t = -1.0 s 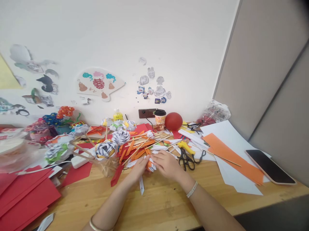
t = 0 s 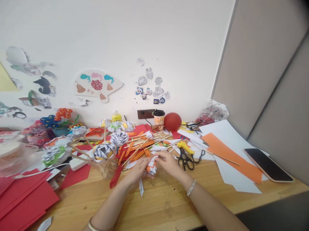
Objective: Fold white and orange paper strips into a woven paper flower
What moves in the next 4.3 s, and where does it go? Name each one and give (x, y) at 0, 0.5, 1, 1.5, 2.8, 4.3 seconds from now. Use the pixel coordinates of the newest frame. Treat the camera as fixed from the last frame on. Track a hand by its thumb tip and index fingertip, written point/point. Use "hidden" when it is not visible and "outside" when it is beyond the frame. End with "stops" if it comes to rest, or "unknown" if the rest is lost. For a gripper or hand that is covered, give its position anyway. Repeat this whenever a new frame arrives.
white and orange woven paper flower: (152, 167) (153, 167) (155, 166) (156, 170) (154, 176) (152, 167)
left hand: (151, 159)/(157, 160) (154, 159)/(156, 162) (154, 159)/(157, 163) (154, 162)/(156, 160) (154, 169)/(153, 170) (153, 156)/(151, 165)
right hand: (155, 158)/(152, 155) (156, 159)/(153, 158) (157, 156)/(154, 154) (155, 160)/(153, 157) (153, 169)/(153, 168) (157, 159)/(152, 159)

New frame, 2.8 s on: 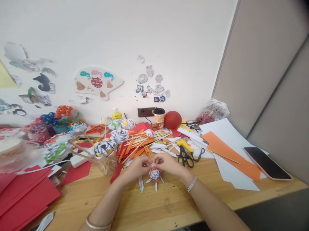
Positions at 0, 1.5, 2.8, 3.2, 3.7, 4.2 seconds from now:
white and orange woven paper flower: (154, 173) (152, 164) (151, 159) (153, 165) (154, 168) (154, 172)
left hand: (154, 167)/(153, 168) (153, 154)/(151, 162) (148, 152)/(152, 153) (152, 156)/(155, 152) (155, 159)/(156, 155) (154, 162)/(154, 161)
right hand: (153, 166)/(153, 165) (157, 156)/(153, 156) (157, 153)/(154, 148) (155, 156)/(153, 154) (155, 160)/(152, 156) (154, 162)/(155, 161)

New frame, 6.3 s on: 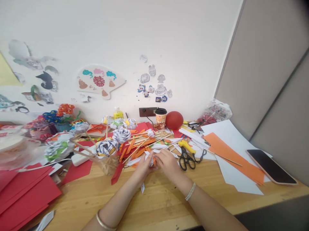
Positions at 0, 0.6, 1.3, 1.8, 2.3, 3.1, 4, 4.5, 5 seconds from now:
white and orange woven paper flower: (152, 160) (149, 156) (147, 155) (146, 155) (148, 155) (154, 159) (152, 158) (152, 169) (154, 168)
right hand: (157, 157)/(154, 159) (157, 157)/(152, 153) (153, 165)/(149, 152) (153, 171)/(150, 154) (152, 167)/(149, 151) (159, 151)/(158, 152) (157, 155)/(156, 152) (154, 158)/(153, 153) (154, 160)/(153, 157)

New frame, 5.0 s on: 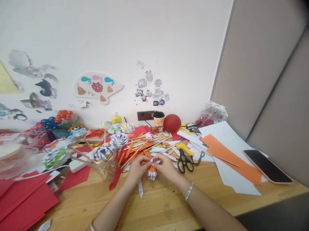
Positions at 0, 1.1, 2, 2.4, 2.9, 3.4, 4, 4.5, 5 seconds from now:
white and orange woven paper flower: (152, 172) (154, 166) (154, 168) (154, 169) (154, 169) (155, 171) (156, 179) (155, 177) (151, 172)
left hand: (151, 162)/(151, 161) (152, 160)/(157, 163) (152, 163)/(157, 160) (152, 164)/(157, 161) (152, 163)/(158, 161) (153, 164)/(155, 160) (154, 170)/(153, 170) (153, 168)/(153, 170) (153, 162)/(152, 166)
right hand: (152, 164)/(151, 161) (156, 157)/(156, 154) (154, 160)/(153, 159) (154, 160)/(153, 160) (154, 160)/(153, 158) (154, 163)/(153, 161) (153, 170)/(155, 168) (154, 168)/(157, 168) (154, 165)/(155, 165)

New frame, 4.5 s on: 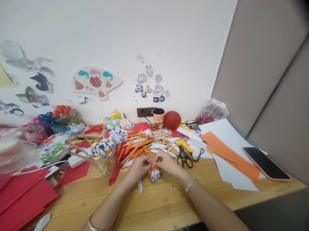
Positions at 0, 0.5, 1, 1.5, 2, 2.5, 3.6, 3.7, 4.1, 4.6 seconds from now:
white and orange woven paper flower: (155, 173) (151, 168) (150, 165) (148, 164) (148, 164) (149, 163) (154, 171) stops
folded white paper strip: (140, 185) (140, 185) (140, 185) (140, 185) (140, 185) (140, 185) (141, 177) (141, 177) (142, 177) (143, 178)
left hand: (153, 164)/(152, 166) (153, 158)/(151, 162) (151, 154)/(154, 158) (150, 153)/(156, 157) (149, 152)/(152, 158) (149, 153)/(154, 164) (153, 162)/(151, 164) (154, 165)/(152, 166) (154, 163)/(154, 165) (154, 164)/(155, 166)
right hand: (153, 164)/(156, 163) (154, 160)/(155, 161) (153, 159)/(151, 159) (154, 158)/(150, 157) (154, 157)/(150, 159) (154, 159)/(153, 161) (154, 163)/(153, 161) stops

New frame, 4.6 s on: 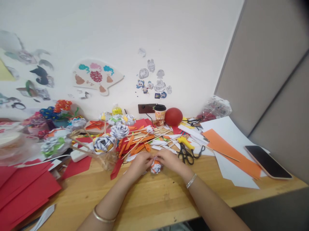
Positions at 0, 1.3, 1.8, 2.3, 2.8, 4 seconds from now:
white and orange woven paper flower: (156, 166) (146, 157) (147, 156) (150, 160) (152, 162) (154, 169)
folded white paper strip: (144, 173) (142, 179) stops
right hand: (156, 159)/(152, 159) (153, 162)/(147, 161) (155, 155)/(150, 149) (154, 153)/(152, 150) (153, 155)/(153, 154) (152, 161)/(154, 160)

